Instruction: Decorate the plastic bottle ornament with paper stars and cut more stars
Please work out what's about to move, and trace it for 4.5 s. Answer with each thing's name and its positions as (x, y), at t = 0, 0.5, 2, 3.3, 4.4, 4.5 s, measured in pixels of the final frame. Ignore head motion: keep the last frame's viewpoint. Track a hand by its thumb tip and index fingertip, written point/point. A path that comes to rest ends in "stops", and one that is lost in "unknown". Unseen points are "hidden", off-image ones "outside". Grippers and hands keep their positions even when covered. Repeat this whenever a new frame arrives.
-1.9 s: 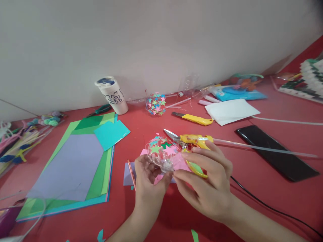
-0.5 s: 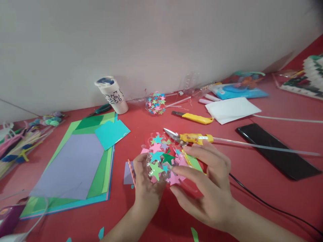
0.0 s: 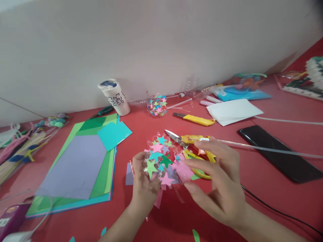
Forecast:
clear plastic bottle ornament with paper stars: (161, 160) (164, 163) (139, 140) (153, 155) (159, 143) (160, 143)
small pink paper star: hidden hidden hidden (178, 134) (175, 156) (169, 165)
left hand: (160, 177)/(147, 158) (159, 170)/(148, 156) (145, 153)/(139, 151) (151, 166)/(147, 160) (142, 154)/(143, 146) (139, 152)/(142, 145)
right hand: (188, 176)/(184, 164) (196, 154)/(186, 145) (166, 183)/(160, 181) (176, 135)/(174, 140) (174, 153)/(175, 161) (171, 163)/(167, 169)

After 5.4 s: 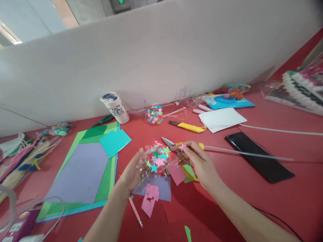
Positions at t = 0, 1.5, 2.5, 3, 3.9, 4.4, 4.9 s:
clear plastic bottle ornament with paper stars: (157, 159) (163, 152) stops
yellow hot glue gun: (199, 147) (199, 147) (193, 148) (211, 133) (200, 163) (197, 164) (197, 164)
small pink paper star: (182, 147) (179, 148) (170, 177) (165, 162) (159, 146) stops
left hand: (145, 149)/(150, 160) (139, 151)/(137, 149) (171, 173)/(168, 178) (168, 162)/(161, 164) (159, 147)/(157, 150) stops
right hand: (183, 147)/(182, 152) (180, 148)/(181, 152) (196, 154)/(202, 158) (207, 144)/(204, 146) (184, 167)/(184, 170) (182, 164)/(185, 175) (182, 165)/(184, 175)

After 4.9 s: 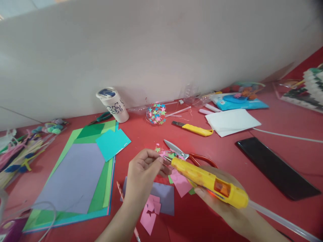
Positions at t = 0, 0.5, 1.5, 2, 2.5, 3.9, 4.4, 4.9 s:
clear plastic bottle ornament with paper stars: (165, 157) (165, 157) (165, 157) (165, 157) (165, 157) (167, 160) (160, 152) (152, 142)
yellow hot glue gun: (211, 183) (211, 183) (210, 182) (205, 157) (203, 145) (199, 144) stops
small pink paper star: (163, 155) (163, 154) (163, 154) (162, 156) (173, 173) (205, 166) (210, 178) (198, 179)
left hand: (164, 158)/(161, 161) (163, 159)/(160, 162) (163, 158)/(161, 160) (159, 159)/(160, 161) (171, 172)/(169, 179) (166, 171)/(162, 169) unknown

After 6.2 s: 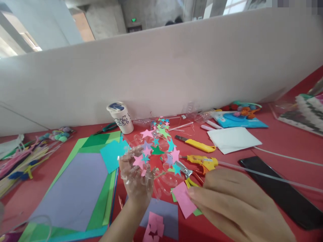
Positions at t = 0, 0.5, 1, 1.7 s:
clear plastic bottle ornament with paper stars: hidden (157, 152) (157, 156) (156, 161)
small pink paper star: (189, 190) (191, 185) (182, 180) (177, 189)
right hand: (195, 198)/(181, 197) (193, 183)/(197, 192) (182, 174)/(186, 182) (188, 190)/(180, 192)

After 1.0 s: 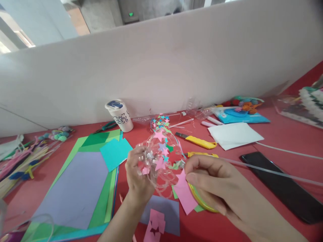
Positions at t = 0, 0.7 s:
small pink paper star: (182, 177) (177, 187)
right hand: (183, 172)/(187, 179) (189, 188)/(181, 190)

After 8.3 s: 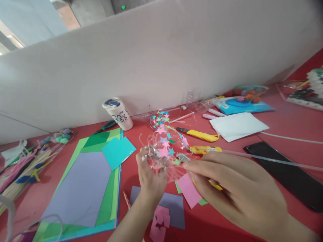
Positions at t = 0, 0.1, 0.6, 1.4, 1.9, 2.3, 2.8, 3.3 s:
clear plastic bottle ornament with paper stars: (164, 149) (164, 148) (165, 148) (167, 148) (169, 154) (171, 153) (172, 151) (165, 144)
small pink paper star: (181, 166) (180, 162) (177, 167) (178, 159) (166, 179) hidden hidden hidden
left hand: (164, 158)/(154, 153) (165, 157)/(155, 152) (164, 161)/(157, 153) (167, 162)/(160, 155) (170, 162)/(160, 153) unknown
right hand: (198, 171)/(185, 170) (197, 164)/(185, 164) (179, 166)/(181, 158) (192, 162)/(187, 156) (197, 162)/(190, 158) (185, 191)/(177, 194) (196, 153)/(190, 155) (204, 154)/(209, 161)

